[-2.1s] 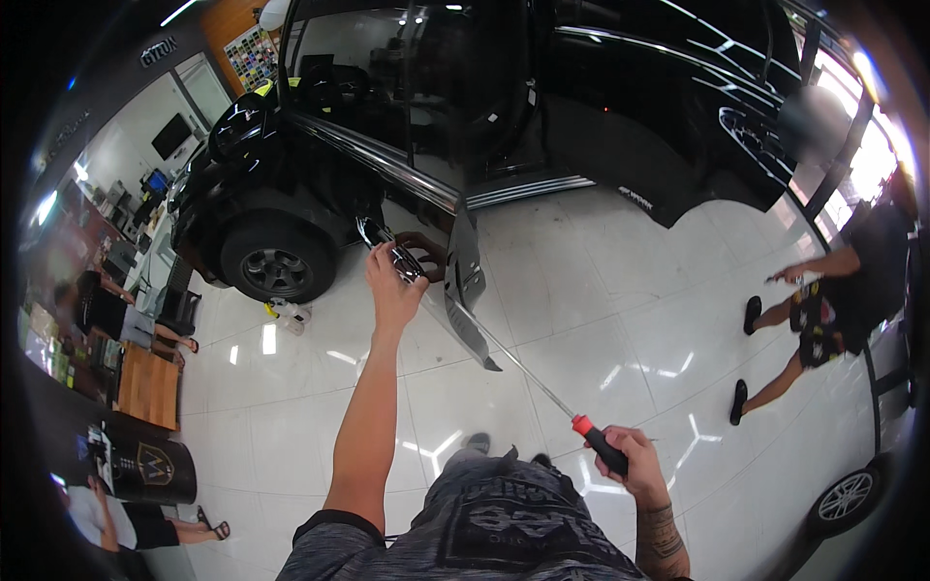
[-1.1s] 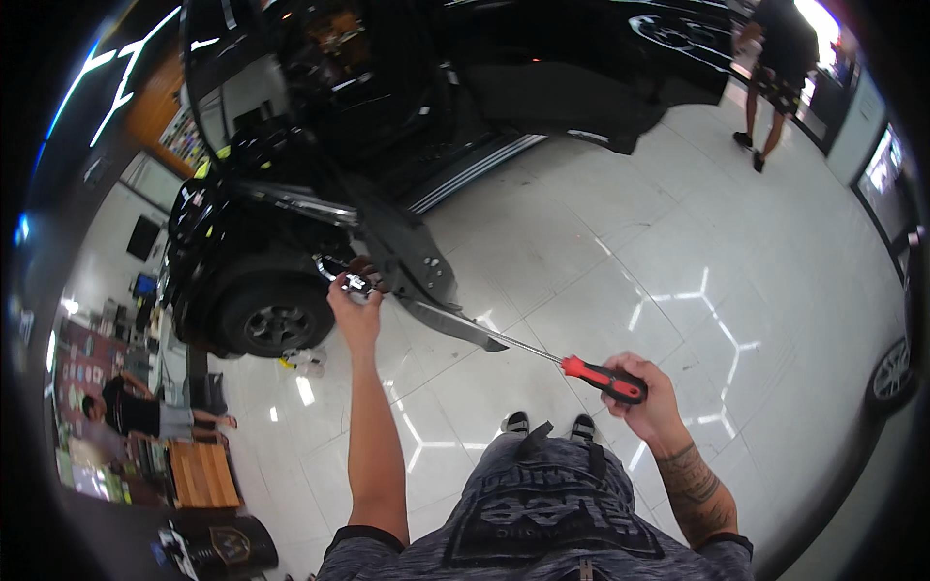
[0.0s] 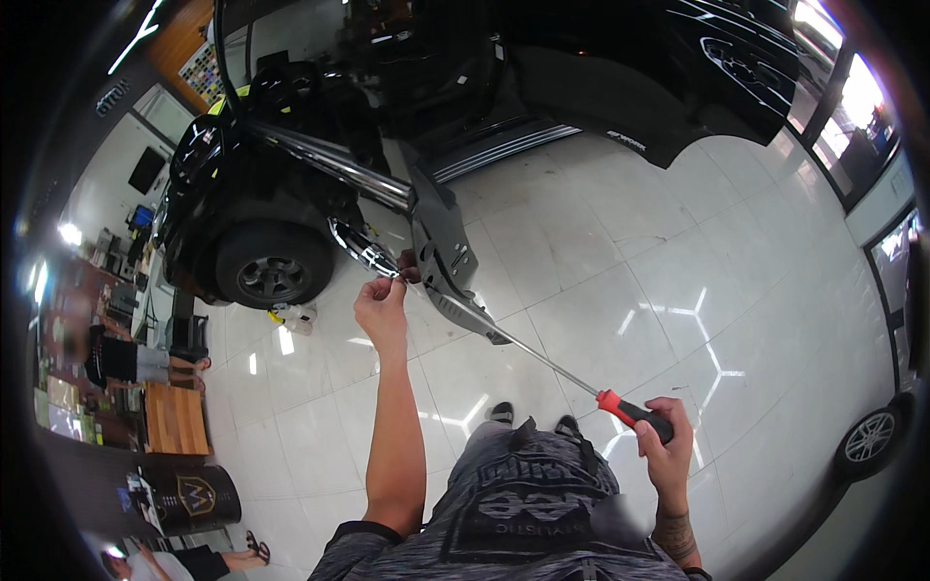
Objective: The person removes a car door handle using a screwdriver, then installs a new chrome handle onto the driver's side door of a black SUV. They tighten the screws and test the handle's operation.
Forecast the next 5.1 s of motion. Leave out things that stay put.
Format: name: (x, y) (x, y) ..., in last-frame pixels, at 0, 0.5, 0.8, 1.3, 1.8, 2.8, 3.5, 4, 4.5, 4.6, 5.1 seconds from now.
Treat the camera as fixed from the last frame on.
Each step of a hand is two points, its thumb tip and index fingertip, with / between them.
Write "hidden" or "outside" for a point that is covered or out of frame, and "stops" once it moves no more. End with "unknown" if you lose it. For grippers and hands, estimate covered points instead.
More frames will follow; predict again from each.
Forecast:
long screwdriver with red and black handle: (590, 391) (591, 392) (596, 383) (615, 370) (633, 378) (662, 415) (663, 425) (657, 423) (613, 398) (603, 393) (565, 400)
left hand: (395, 280)/(393, 286) (403, 275)/(389, 283) (380, 279)/(378, 283) (361, 271)/(385, 266) (365, 268)/(384, 264) (364, 271)/(378, 270) (360, 270)/(371, 261) (356, 271)/(375, 254) (429, 317)/(447, 313) (438, 320)/(459, 313) (461, 308)/(464, 311)
right hand: (636, 429)/(648, 411) (650, 427)/(655, 416) (668, 412)/(658, 410) (664, 416)/(676, 390) (694, 412)/(684, 401) (700, 439)/(688, 436) (696, 441)/(678, 441) (695, 441)/(676, 447) (649, 461)/(660, 423) (644, 457)/(657, 419) (614, 458)/(624, 426)

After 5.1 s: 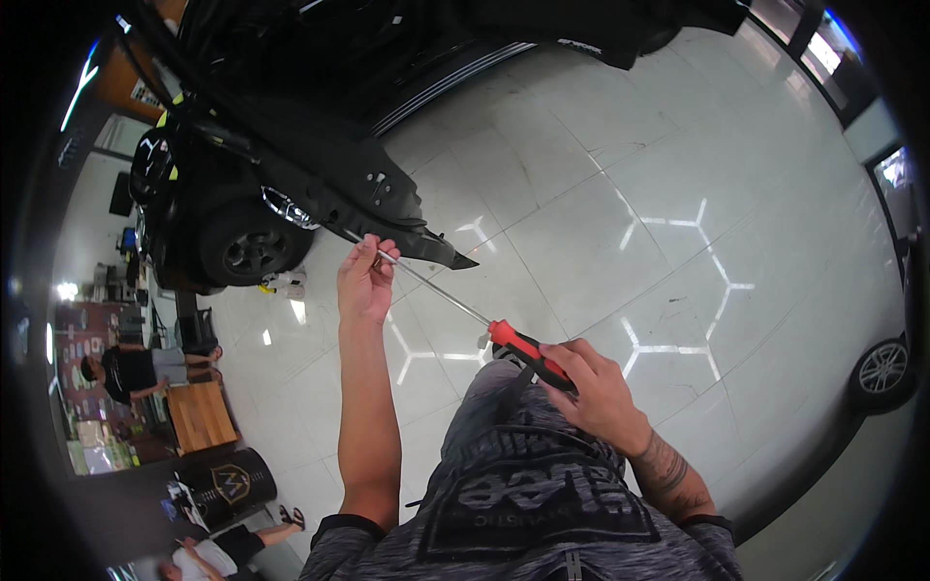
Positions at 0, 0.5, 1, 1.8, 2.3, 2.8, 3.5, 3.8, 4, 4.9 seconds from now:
long screwdriver with red and black handle: (480, 318) (485, 306) (494, 296) (532, 307) (680, 198) (487, 90) (358, 24) (359, 23) (378, 19) (349, 54)
left hand: (366, 237)/(374, 239) (367, 231)/(383, 236) (372, 229)/(390, 232) (373, 229)/(383, 223) (540, 185)/(556, 189) (467, 68)/(470, 75) (370, 95)/(369, 104) (376, 120)/(372, 132) (424, 123)/(431, 131) (529, 124)/(535, 133)
right hand: (539, 384)/(546, 344) (574, 328)/(559, 326) (563, 348)/(566, 313) (589, 367)/(595, 326) (757, 214)/(741, 214) (482, 92)/(482, 91) (363, 29)/(363, 32) (364, 25)/(360, 29) (379, 22)/(377, 25) (362, 52)/(356, 56)

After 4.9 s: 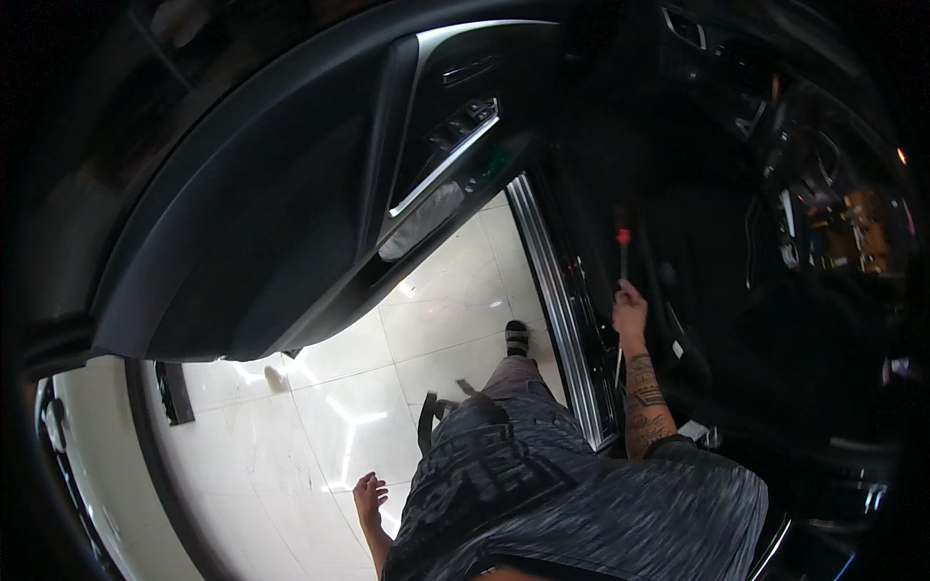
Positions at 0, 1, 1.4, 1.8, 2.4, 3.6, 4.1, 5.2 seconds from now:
long screwdriver with red and black handle: (623, 273) (725, 317) stops
left hand: (372, 477)/(374, 473) (413, 395)/(411, 392) (486, 117)/(472, 73) (484, 131)/(478, 112) (483, 141)/(482, 121) (490, 137)/(482, 118) (501, 138)/(496, 118) (446, 268)/(428, 244)
right hand: (623, 293)/(623, 279) (662, 217)/(662, 208) (482, 63)/(477, 59) (443, 67)/(453, 72) (447, 66)/(453, 76) (446, 65)/(451, 70) (458, 72)/(461, 78) (509, 293)/(506, 291)

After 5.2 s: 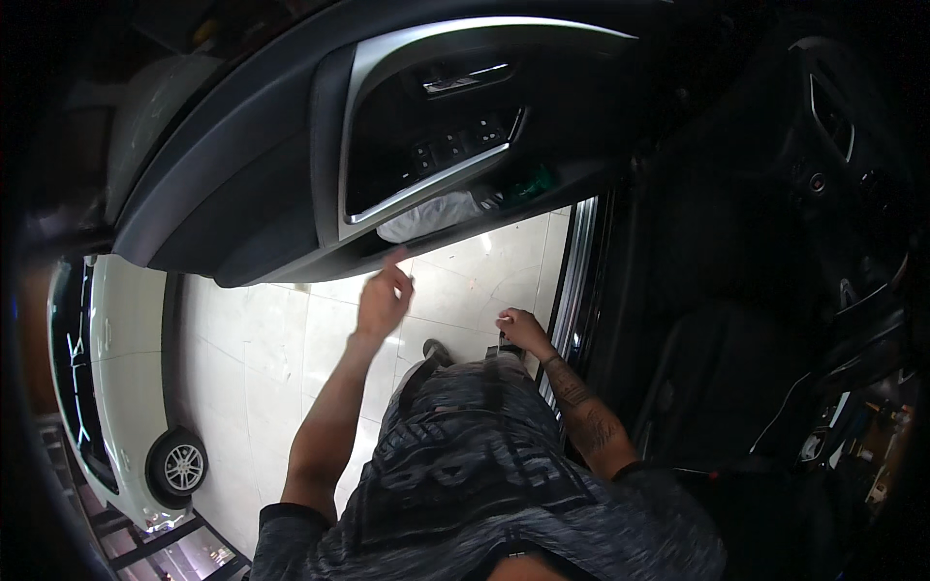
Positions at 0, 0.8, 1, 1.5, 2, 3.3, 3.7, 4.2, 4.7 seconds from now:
left hand: (411, 280)/(404, 251) (393, 193)/(357, 193) (379, 188)/(371, 200) (368, 187)/(372, 181) (370, 180)/(367, 178) (422, 214)/(420, 193) (410, 233)/(397, 204) (396, 200)/(369, 185) (396, 178)/(402, 176)
right hand: (497, 320)/(500, 315) (506, 299)/(512, 295) (505, 298)/(512, 295) (481, 279)/(485, 275) (470, 284)/(475, 277) (379, 183)/(377, 183) (376, 188)/(383, 179) (375, 184)/(382, 179) (385, 172)/(388, 166)

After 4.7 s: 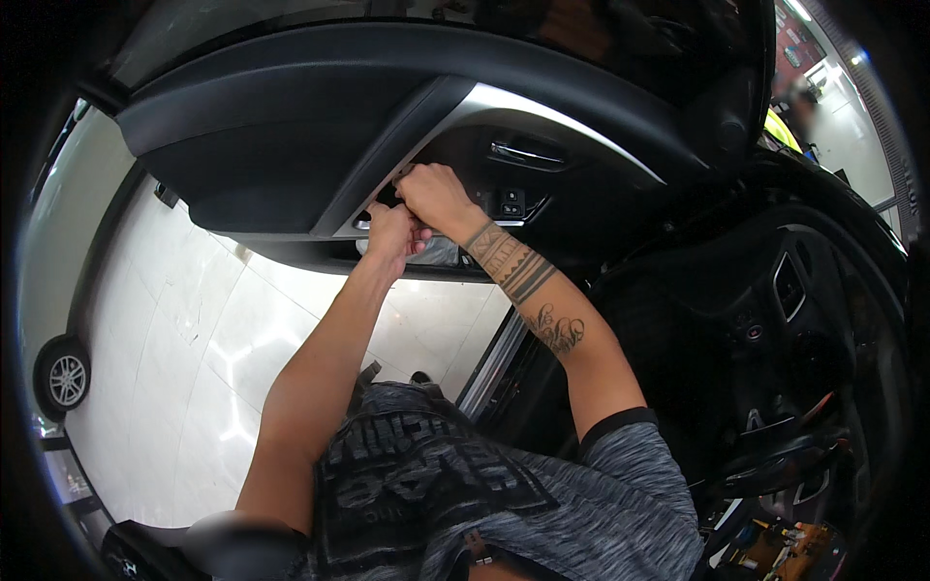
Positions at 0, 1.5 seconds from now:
left hand: (415, 205)/(419, 205) (230, 339)/(236, 325)

